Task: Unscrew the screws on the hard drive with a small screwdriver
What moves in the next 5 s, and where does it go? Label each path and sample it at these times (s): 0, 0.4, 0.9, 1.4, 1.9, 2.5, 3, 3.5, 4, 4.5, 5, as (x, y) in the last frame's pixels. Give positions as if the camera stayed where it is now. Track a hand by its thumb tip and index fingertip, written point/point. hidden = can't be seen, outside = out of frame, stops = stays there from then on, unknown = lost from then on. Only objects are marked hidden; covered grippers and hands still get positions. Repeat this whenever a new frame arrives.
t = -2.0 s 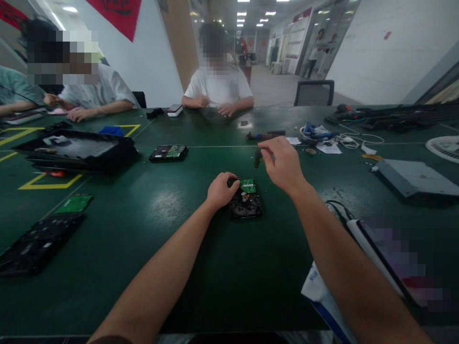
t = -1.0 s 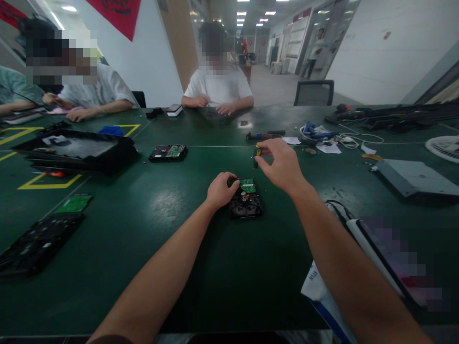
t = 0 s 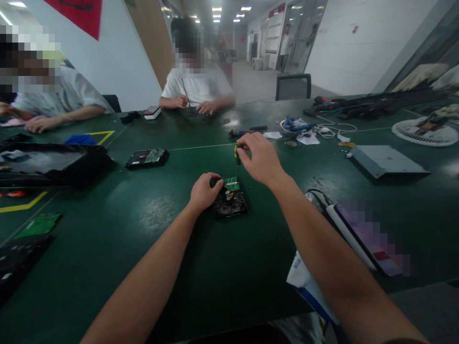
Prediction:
right hand: (241, 150)/(237, 146) (239, 150)/(237, 148) (238, 149)/(236, 149) (238, 149)/(235, 147) (238, 150)/(236, 146) (238, 149)/(239, 146) (237, 150)/(237, 146) (237, 149)/(238, 146) (236, 149)/(237, 149) (236, 148)/(238, 146) (232, 145)/(231, 147)

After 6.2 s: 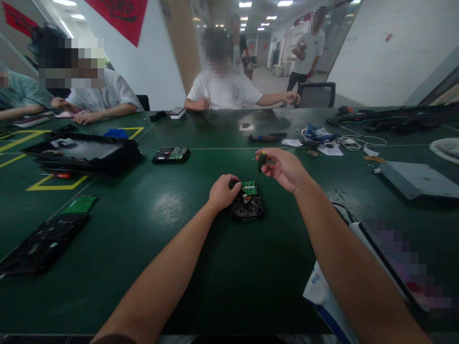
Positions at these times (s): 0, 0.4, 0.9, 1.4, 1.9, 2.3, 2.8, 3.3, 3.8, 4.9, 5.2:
right hand: (264, 151)/(258, 153) (262, 154)/(264, 157) (264, 150)/(257, 151) (267, 153)/(268, 155) (264, 153)/(259, 153) (264, 155)/(260, 154) (264, 154)/(260, 154) (261, 157)/(257, 154) (261, 156)/(261, 159) (260, 152)/(256, 155) (260, 151)/(255, 155)

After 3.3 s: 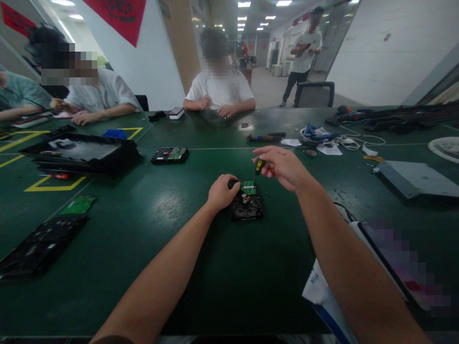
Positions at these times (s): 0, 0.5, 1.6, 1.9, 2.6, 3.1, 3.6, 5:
right hand: (260, 157)/(255, 154) (260, 155)/(260, 158) (259, 152)/(255, 155) (258, 150)/(254, 154) (258, 155)/(253, 161) (251, 151)/(254, 159) (256, 152)/(261, 157) (262, 152)/(259, 160)

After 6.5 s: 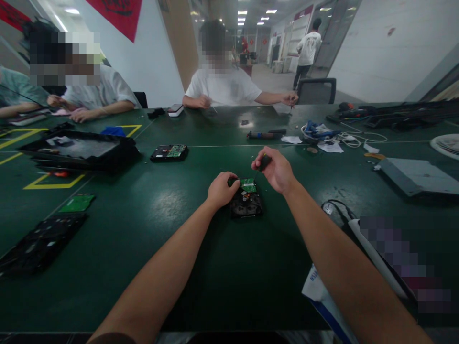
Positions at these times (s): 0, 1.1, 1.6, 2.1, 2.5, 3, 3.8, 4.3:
right hand: (266, 146)/(262, 158) (257, 158)/(256, 147) (256, 159)/(252, 139) (259, 158)/(255, 137) (258, 158)/(259, 141) (258, 156)/(257, 145) (257, 153)/(258, 148) (258, 152)/(260, 148)

